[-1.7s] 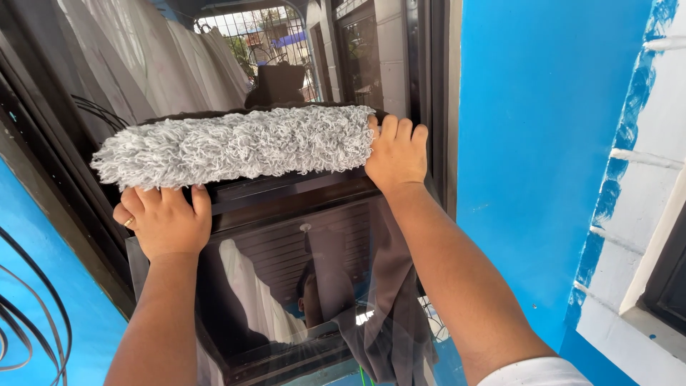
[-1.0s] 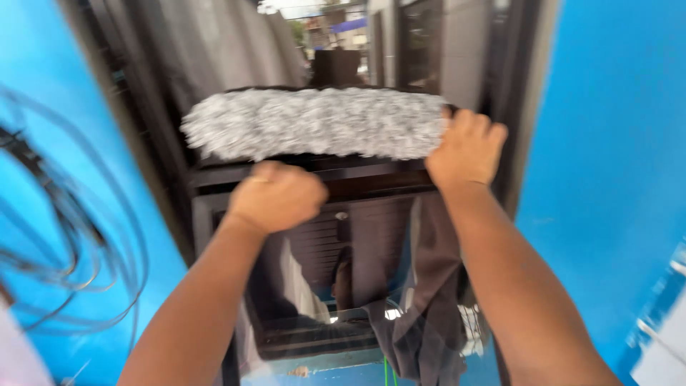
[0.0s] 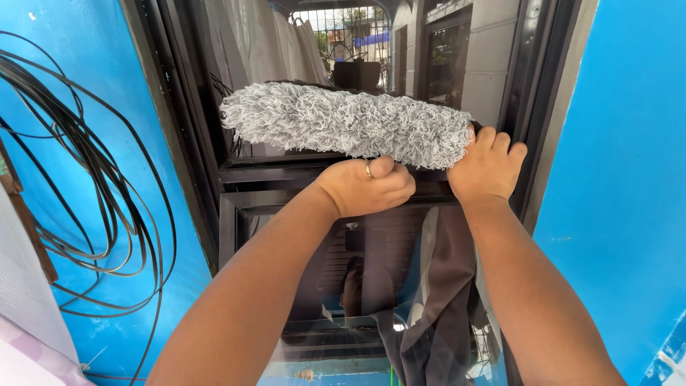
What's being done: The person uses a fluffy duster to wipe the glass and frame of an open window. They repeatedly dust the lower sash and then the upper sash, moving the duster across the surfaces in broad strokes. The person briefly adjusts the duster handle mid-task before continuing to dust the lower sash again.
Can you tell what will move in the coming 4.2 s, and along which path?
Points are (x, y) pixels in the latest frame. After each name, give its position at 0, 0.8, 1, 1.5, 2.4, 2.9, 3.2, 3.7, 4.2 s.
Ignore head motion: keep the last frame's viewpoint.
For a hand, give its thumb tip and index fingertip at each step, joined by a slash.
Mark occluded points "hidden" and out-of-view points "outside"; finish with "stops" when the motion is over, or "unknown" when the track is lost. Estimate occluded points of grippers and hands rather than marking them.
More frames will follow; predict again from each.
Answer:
gray fluffy duster with white handle: (352, 124) (361, 123) (367, 168) (376, 194) (378, 210) (419, 238) (418, 241) (456, 281) (382, 294)
black-framed glass window sash: (362, 306) (371, 308) (374, 305) (390, 295) (382, 332) (361, 333) (359, 330) (364, 323) (361, 320)
left hand: (395, 181)/(390, 186) (319, 174)/(313, 158) (271, 170)/(264, 146) (339, 180)/(322, 155) (311, 238)/(296, 211) (299, 358)/(286, 322) (272, 373)/(258, 336) outside/(230, 350) (246, 363)/(215, 338)
right hand: (469, 145)/(471, 134) (473, 166)/(482, 172) (489, 172)/(505, 187) (481, 199)/(500, 212) (490, 254)/(504, 267) (460, 361)/(465, 382) (485, 372)/(489, 347) outside outside

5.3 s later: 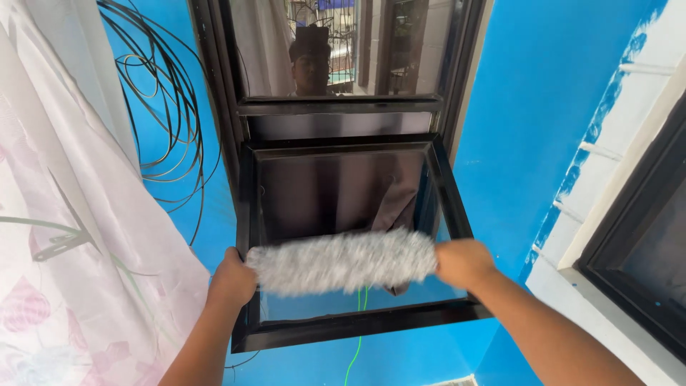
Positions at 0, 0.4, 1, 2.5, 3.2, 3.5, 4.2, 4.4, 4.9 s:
gray fluffy duster with white handle: (345, 263) (366, 226) (417, 211) (336, 314) (358, 308) (381, 310) (427, 281) (373, 311) (438, 235)
left hand: (251, 250)/(238, 259) (249, 253)/(235, 260) (254, 254)/(239, 260) (232, 285)/(227, 278) (191, 287)/(219, 275) (206, 291)/(227, 283) (228, 287)/(227, 282) (245, 292)/(238, 284) (320, 285)/(316, 265)
right hand: (439, 260)/(447, 271) (458, 259)/(461, 277) (512, 259)/(516, 276) (440, 355)/(452, 377) (483, 340)/(483, 350) (481, 344)/(486, 353) (525, 347)/(529, 360) (471, 353)/(474, 366) (497, 321)/(493, 316)

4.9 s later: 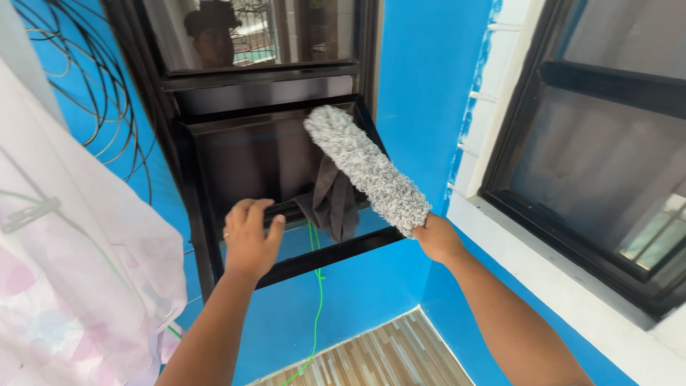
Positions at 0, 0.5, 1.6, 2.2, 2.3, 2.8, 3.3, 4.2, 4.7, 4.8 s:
gray fluffy duster with white handle: (368, 170) (316, 195) (248, 212) (279, 181) (293, 169) (281, 144) (293, 165) (275, 172) stops
left hand: (278, 217)/(271, 204) (306, 198)/(302, 190) (248, 218)/(243, 196) (276, 201)/(270, 194) (301, 193)/(305, 197) (361, 171)/(350, 181) (339, 190)/(322, 211) (328, 197)/(330, 194) stops
right hand: (418, 225)/(416, 225) (404, 256)/(410, 229) (344, 256)/(353, 250) (367, 227)/(374, 216) (369, 217)/(378, 209) (365, 203)/(371, 208) (353, 199)/(359, 196) (348, 199)/(351, 191) stops

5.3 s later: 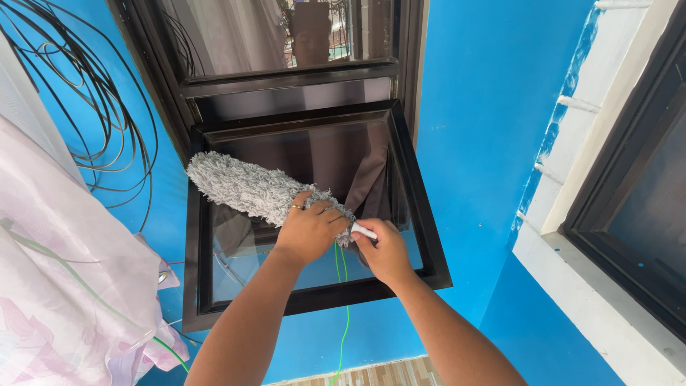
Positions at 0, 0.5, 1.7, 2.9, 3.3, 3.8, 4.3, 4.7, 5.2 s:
right hand: (353, 233)/(357, 224) (370, 222)/(364, 235) (373, 226)/(374, 224) (386, 226)/(374, 221) (384, 224)/(373, 221) (377, 228)/(369, 222) (364, 233)/(362, 229) (355, 234)/(359, 226) (355, 231)/(358, 222)

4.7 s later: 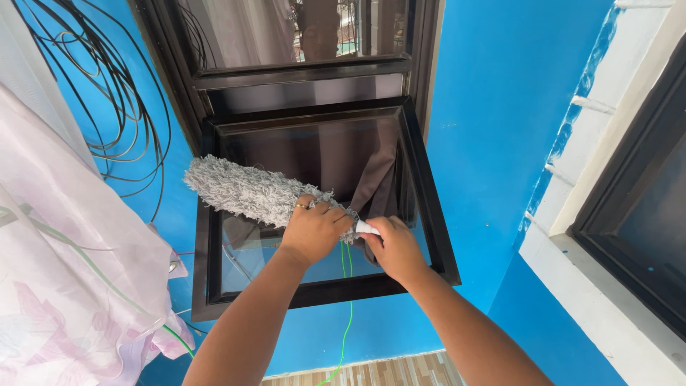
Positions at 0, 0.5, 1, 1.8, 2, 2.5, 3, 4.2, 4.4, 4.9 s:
gray fluffy duster with white handle: (269, 196) (270, 193) (272, 194) (275, 200) (276, 201) (274, 203) (276, 204) (281, 208) (274, 207) (320, 187)
left hand: (338, 219)/(341, 222) (339, 216)/(343, 217) (341, 216)/(345, 218) (344, 220)/(347, 222) (345, 220)/(348, 223) (344, 219)/(348, 222) (346, 225)/(349, 228) (356, 236)/(354, 231) (355, 241)/(350, 225) (227, 231)/(204, 217)
right hand: (363, 230)/(367, 222) (363, 227)/(366, 218) (364, 221)/(369, 227) (364, 233)/(372, 224) (367, 219)/(367, 233) (364, 231)/(370, 228) (369, 226)/(373, 228) (368, 248)/(368, 232) (361, 242)/(362, 236) (397, 223)/(407, 237)

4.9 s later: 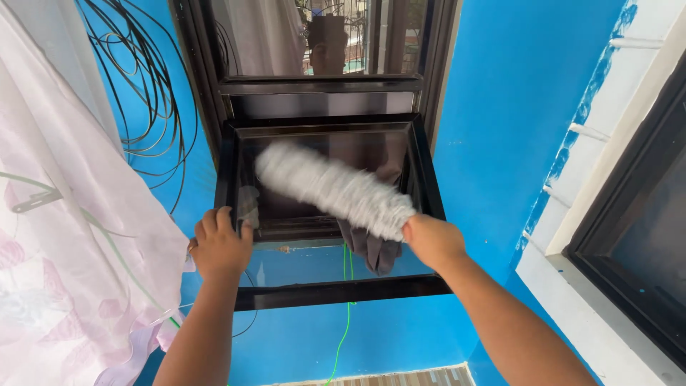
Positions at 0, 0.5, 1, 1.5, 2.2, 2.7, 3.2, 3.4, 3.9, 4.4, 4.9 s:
gray fluffy duster with white handle: (337, 190) (309, 232) (295, 173) (280, 169) (292, 220) (349, 177) (462, 153) (461, 192) (343, 212) (302, 243) (300, 233)
left hand: (246, 226)/(226, 211) (208, 222)/(212, 229) (211, 212)/(211, 230) (210, 211)/(209, 228) (171, 228)/(192, 223) (135, 210)/(177, 211) (221, 231)/(209, 238) stops
right hand: (408, 227)/(416, 241) (392, 243)/(404, 254) (361, 208)/(372, 222) (349, 192)/(362, 204) (372, 220)/(387, 229) (402, 222)/(414, 240) (484, 232)/(479, 232) (462, 266)/(448, 273) (354, 295)/(362, 297) (361, 288)/(350, 279) (352, 270)/(352, 267)

